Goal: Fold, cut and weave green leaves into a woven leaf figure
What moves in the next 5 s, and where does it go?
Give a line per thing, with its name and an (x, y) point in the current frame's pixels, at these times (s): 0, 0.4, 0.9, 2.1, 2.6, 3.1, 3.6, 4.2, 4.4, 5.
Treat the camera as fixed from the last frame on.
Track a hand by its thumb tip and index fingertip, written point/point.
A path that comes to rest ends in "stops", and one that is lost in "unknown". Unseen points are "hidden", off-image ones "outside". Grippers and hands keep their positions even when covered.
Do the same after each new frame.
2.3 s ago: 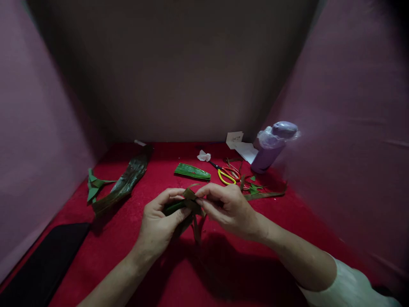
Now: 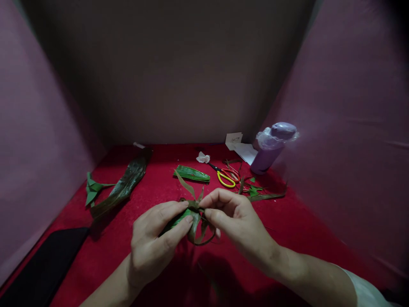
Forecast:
partly woven green leaf figure: (189, 217) (186, 217) (187, 216) (180, 211) (187, 224) (187, 230) (186, 218) (186, 220) stops
left hand: (186, 221)/(194, 223) (183, 221)/(194, 221) (185, 222)/(196, 223) (180, 213)/(176, 207) (179, 235)/(185, 227) (174, 247)/(184, 238) (175, 229)/(173, 217) (181, 230)/(173, 217) (181, 233)/(173, 223) (184, 232)/(175, 219)
right hand: (204, 213)/(204, 210) (205, 212)/(200, 207) (204, 209)/(206, 209) (208, 203)/(200, 202) (214, 212)/(204, 216) (228, 210)/(214, 205) (216, 215)/(206, 207) (225, 223)/(213, 224) (229, 223)/(217, 226) (225, 240)/(214, 240)

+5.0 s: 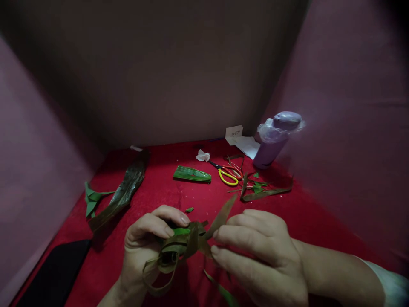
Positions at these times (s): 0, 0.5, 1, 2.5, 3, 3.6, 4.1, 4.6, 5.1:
partly woven green leaf figure: (185, 240) (185, 244) (193, 254) (199, 233) (200, 237) (200, 242) (196, 231) (186, 212) (190, 218)
left hand: (182, 253)/(171, 238) (179, 251)/(176, 242) (184, 257)/(192, 248) (188, 238)/(195, 239) (184, 242)/(194, 245) (187, 272)/(199, 278) (185, 237)/(190, 237) (188, 218)/(175, 209) (193, 223)/(184, 213)
right hand: (229, 261)/(217, 260) (221, 230)/(207, 230) (222, 237)/(209, 236) (211, 223)/(211, 221) (210, 227)/(209, 220) (221, 263)/(218, 270) (212, 222)/(210, 217) (211, 212)/(206, 209) (211, 215)/(205, 214)

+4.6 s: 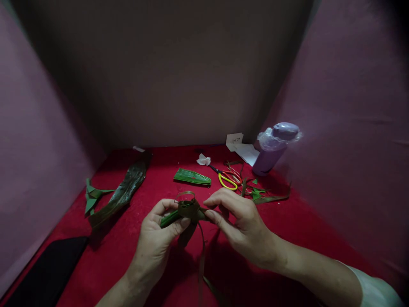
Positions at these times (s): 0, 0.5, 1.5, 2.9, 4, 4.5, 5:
partly woven green leaf figure: (187, 211) (191, 217) (195, 227) (196, 232) (202, 233) (205, 233) (206, 235)
left hand: (189, 217)/(176, 208) (193, 223)/(185, 212) (182, 236)/(193, 227) (182, 234)/(195, 227) (186, 246)/(199, 242) (190, 252)/(201, 243) (190, 247)/(201, 243)
right hand: (211, 212)/(207, 209) (211, 215)/(205, 214) (214, 247)/(205, 248) (212, 293)/(212, 288) (212, 228)/(220, 230) (221, 253)/(216, 266) (227, 258)/(224, 275)

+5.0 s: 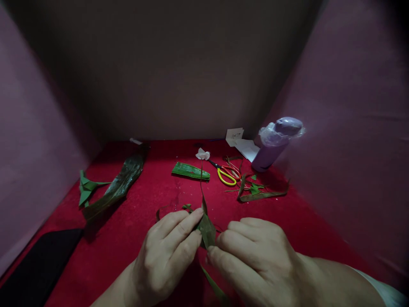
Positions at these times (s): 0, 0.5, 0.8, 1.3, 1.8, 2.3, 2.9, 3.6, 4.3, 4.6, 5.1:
partly woven green leaf figure: (204, 229) (203, 231) (203, 231) (200, 230) (198, 232) (200, 231) (198, 216) (202, 217) (200, 220) (200, 220) (200, 217)
left hand: (187, 241)/(199, 237) (189, 234)/(206, 226) (194, 232)/(213, 225) (192, 231)/(208, 226) (189, 236)/(201, 223) (185, 231)/(202, 216) (182, 225)/(199, 205) (185, 228)/(200, 209) (185, 227)/(199, 214) (187, 228)/(200, 213) (184, 225)/(197, 209)
right hand: (227, 254)/(223, 271) (226, 236)/(218, 244) (224, 223)/(215, 214) (232, 214)/(222, 209) (231, 216)/(223, 216) (243, 235)/(227, 221) (230, 223)/(228, 226) (223, 220)/(217, 227) (220, 239)/(212, 237) (221, 229)/(214, 227) (231, 231)/(218, 227)

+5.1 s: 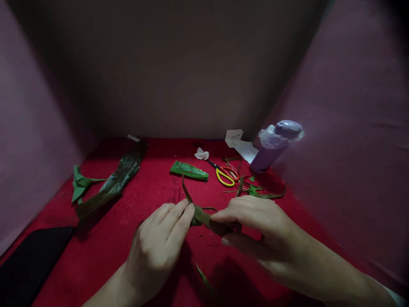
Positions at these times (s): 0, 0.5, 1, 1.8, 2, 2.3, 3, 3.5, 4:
partly woven green leaf figure: (198, 217) (200, 221) (200, 225) (197, 236) (198, 237) (197, 236) (199, 238) (202, 245) (206, 245)
left hand: (181, 225)/(195, 210) (179, 228)/(196, 211) (184, 230)/(200, 211) (187, 236)/(197, 210) (188, 241)/(196, 214) (187, 241)/(193, 221) (187, 245)/(205, 231) (195, 247)/(216, 236) (197, 248)/(219, 234)
right hand: (230, 233)/(217, 229) (235, 218)/(227, 225) (226, 206)/(219, 211) (216, 221)/(212, 224) (215, 221)/(214, 227) (219, 219)/(209, 229) (219, 222)/(215, 230) (227, 230)/(212, 233) (224, 255)/(211, 240)

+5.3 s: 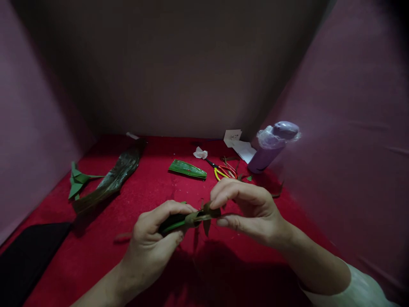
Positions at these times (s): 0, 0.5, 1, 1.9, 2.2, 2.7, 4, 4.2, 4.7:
partly woven green leaf figure: (192, 220) (188, 213) (188, 216) (187, 213) (187, 215) (186, 210) (201, 232) (206, 247) (209, 254)
left hand: (182, 224)/(194, 215) (177, 221)/(190, 212) (180, 221)/(192, 215) (182, 219)/(192, 215) (182, 220)/(193, 218) (178, 218)/(189, 211) (185, 242)/(198, 233) (192, 245)/(207, 239) (195, 258)/(213, 248)
right hand: (220, 224)/(216, 210) (218, 212)/(207, 205) (205, 220)/(199, 210) (204, 213)/(195, 201) (204, 217)/(191, 208) (208, 217)/(197, 207) (222, 226)/(207, 220) (222, 242)/(213, 240) (228, 245)/(215, 236)

